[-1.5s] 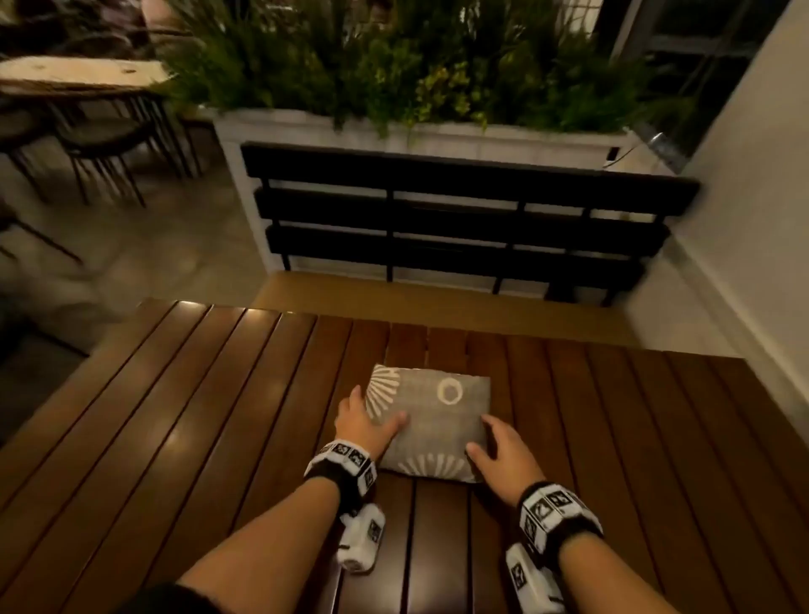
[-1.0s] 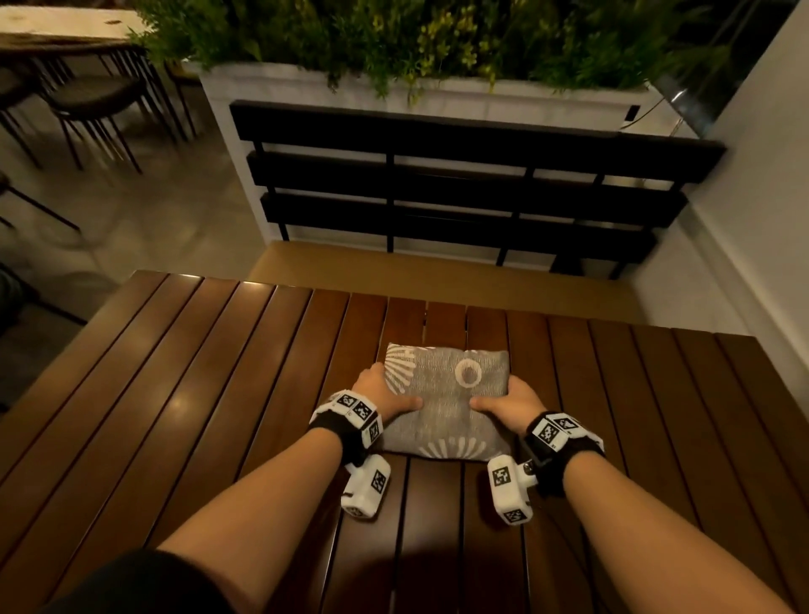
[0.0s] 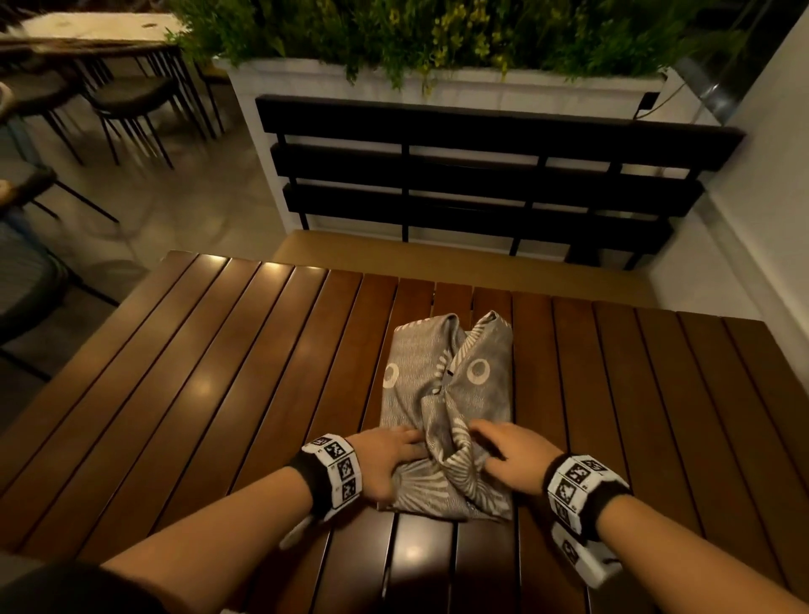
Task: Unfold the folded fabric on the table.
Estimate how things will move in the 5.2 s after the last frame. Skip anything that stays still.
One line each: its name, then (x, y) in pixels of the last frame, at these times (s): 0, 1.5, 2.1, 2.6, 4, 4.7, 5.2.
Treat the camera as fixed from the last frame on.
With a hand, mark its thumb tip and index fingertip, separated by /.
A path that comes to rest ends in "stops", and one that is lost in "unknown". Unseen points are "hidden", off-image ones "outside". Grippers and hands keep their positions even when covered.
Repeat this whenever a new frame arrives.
gray sunburst-patterned fabric: (447, 415) (469, 381) (467, 418) (470, 429) (469, 401) (456, 413) (473, 385)
left hand: (402, 495)/(438, 447) (426, 387)/(431, 357) (429, 489)/(441, 447) (454, 474)/(455, 436) (440, 371)/(435, 349) (411, 432)/(431, 396) (412, 476)/(429, 398)
right hand: (480, 460)/(461, 424) (506, 423)/(511, 416) (491, 470)/(481, 466) (485, 452)/(469, 444) (509, 392)/(498, 372) (472, 438)/(489, 395) (499, 412)/(508, 397)

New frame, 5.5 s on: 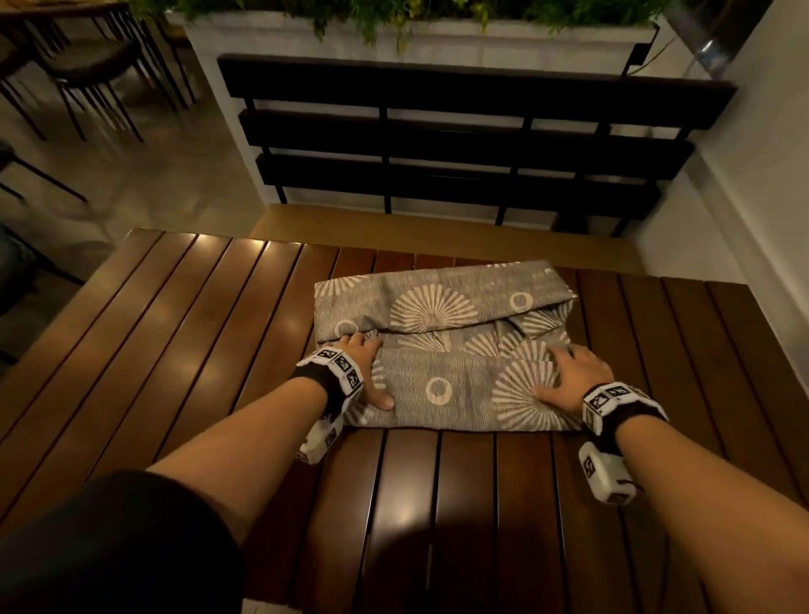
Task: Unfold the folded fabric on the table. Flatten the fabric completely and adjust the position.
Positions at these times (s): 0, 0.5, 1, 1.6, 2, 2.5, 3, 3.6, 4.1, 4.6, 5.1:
gray sunburst-patterned fabric: (445, 349) (448, 354) (448, 354) (445, 378) (440, 401) (437, 402) (434, 403) (438, 404) (430, 421) (434, 410) (436, 387)
left hand: (392, 411)/(380, 336) (393, 407)/(376, 347) (384, 393)/(371, 371) (371, 452)/(374, 435) (366, 524)/(381, 497) (371, 504)/(369, 426) (416, 505)/(402, 437) (409, 531)/(404, 442) (404, 523)/(404, 464) (349, 324)/(308, 314) (360, 295)/(366, 290)
right hand: (531, 391)/(548, 346) (527, 418)/(539, 342) (527, 419)/(539, 376) (514, 458)/(507, 449) (485, 553)/(482, 532) (477, 506)/(480, 437) (407, 496)/(397, 440) (493, 477)/(526, 445) (471, 473)/(496, 490) (538, 333)/(542, 331) (546, 313)/(539, 313)

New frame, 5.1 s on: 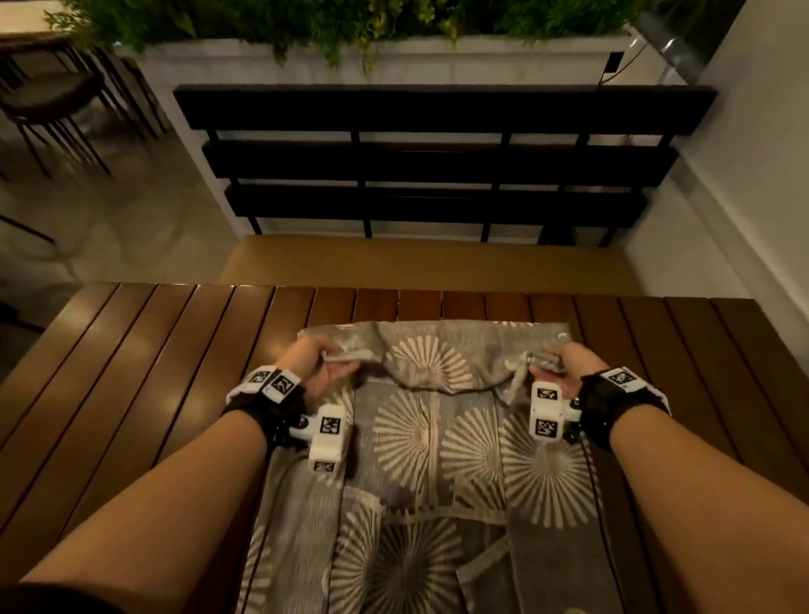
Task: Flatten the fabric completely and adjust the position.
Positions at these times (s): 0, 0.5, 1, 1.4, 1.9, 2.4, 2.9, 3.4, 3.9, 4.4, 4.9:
gray sunburst-patterned fabric: (432, 449) (431, 432) (427, 456) (427, 465) (446, 452) (425, 460) (421, 463) (423, 468) (419, 502) (415, 586) (417, 563)
left hand: (339, 350)/(345, 342) (372, 382)/(366, 347) (374, 450)/(356, 395) (463, 612)/(422, 498) (381, 488)/(378, 438) (310, 594)/(326, 471) (307, 574)/(278, 480) (247, 561)/(230, 514) outside/(283, 605) outside outside
right hand: (547, 353)/(539, 351) (504, 382)/(497, 357) (494, 431)/(492, 387) (490, 438)/(506, 396) (481, 471)/(528, 451) (436, 532)/(480, 522) (502, 583)/(522, 473) (499, 602)/(516, 549) outside outside outside

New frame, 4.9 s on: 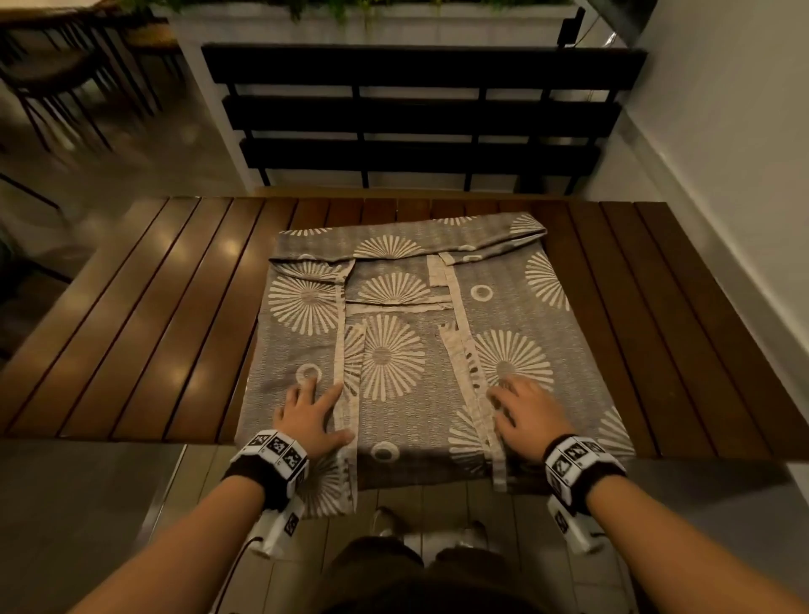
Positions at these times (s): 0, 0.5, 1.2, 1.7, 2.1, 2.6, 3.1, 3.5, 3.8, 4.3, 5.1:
gray sunburst-patterned fabric: (417, 344) (414, 336) (407, 332) (411, 321) (409, 305) (407, 326) (409, 319) (408, 317) (406, 307) (413, 315) (481, 310)
left hand: (353, 432)/(341, 381) (366, 376)/(343, 337) (343, 273)/(328, 270) (330, 241)/(318, 251) (305, 169)/(322, 177) (369, 271)/(363, 241) (418, 315)/(401, 291) (397, 346)/(397, 295) (413, 321)/(401, 306) (480, 367)/(457, 375) (707, 380)/(697, 329)
right hand: (494, 409)/(488, 389) (451, 361)/(460, 328) (459, 288)/(464, 298) (510, 225)/(519, 253) (509, 195)/(513, 191) (471, 253)/(474, 238) (460, 297)/(460, 274) (449, 321)/(442, 283) (447, 298)/(436, 277) (453, 263)/(424, 255) (667, 232)/(648, 231)

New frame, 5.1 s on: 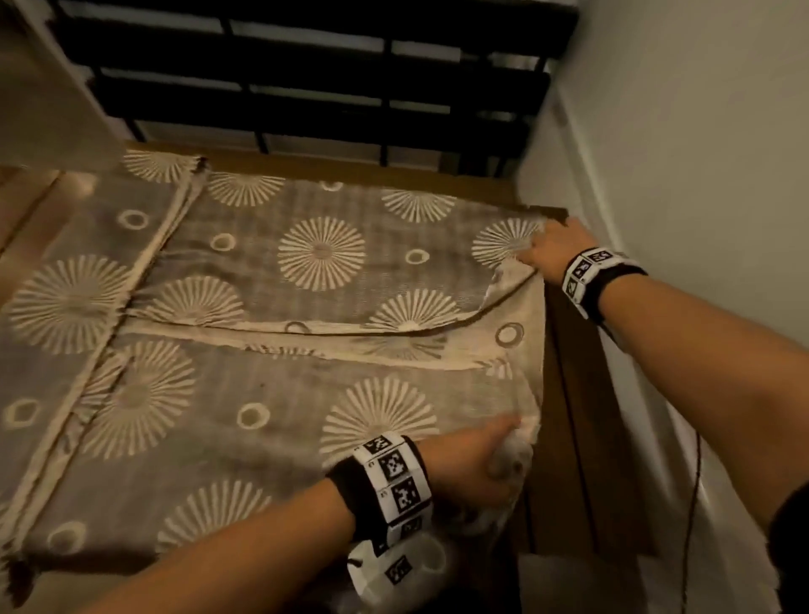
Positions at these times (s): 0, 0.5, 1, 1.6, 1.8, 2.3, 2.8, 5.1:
gray sunburst-patterned fabric: (297, 348) (323, 356) (327, 359) (321, 355) (310, 354) (268, 344) (297, 349) (256, 344)
left hand: (510, 483)/(521, 406) (537, 459)/(533, 420) (476, 449)/(463, 360) (400, 371)/(374, 327) (285, 368)/(261, 331) (138, 403)/(110, 348) (114, 388)/(110, 365) (104, 415)/(137, 355)
right hand: (533, 260)/(518, 254) (500, 384)/(491, 324) (513, 361)/(536, 359) (502, 382)/(486, 331) (444, 320)/(454, 313) (271, 297)/(281, 296) (295, 290)/(291, 274) (497, 525)/(548, 481)

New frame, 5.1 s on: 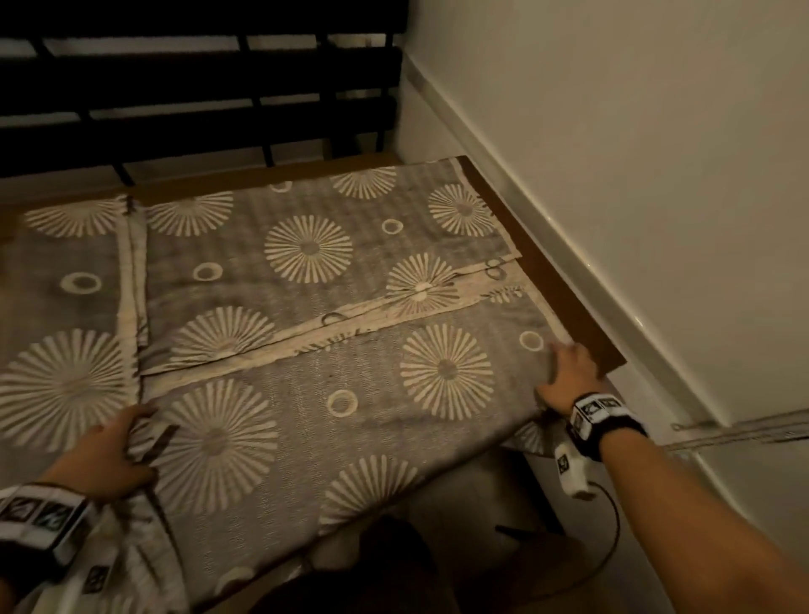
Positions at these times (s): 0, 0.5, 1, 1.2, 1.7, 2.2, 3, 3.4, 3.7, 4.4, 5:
gray sunburst-patterned fabric: (265, 357) (265, 354) (270, 357) (261, 360) (318, 338) (268, 341) (101, 404) (123, 406) (137, 404) (241, 391) (194, 393)
right hand: (537, 391)/(553, 347) (589, 398)/(585, 396) (591, 399)/(622, 394) (545, 346)/(559, 316) (196, 287)/(186, 286) (40, 290)/(125, 266) outside outside outside (29, 272)/(32, 239) outside

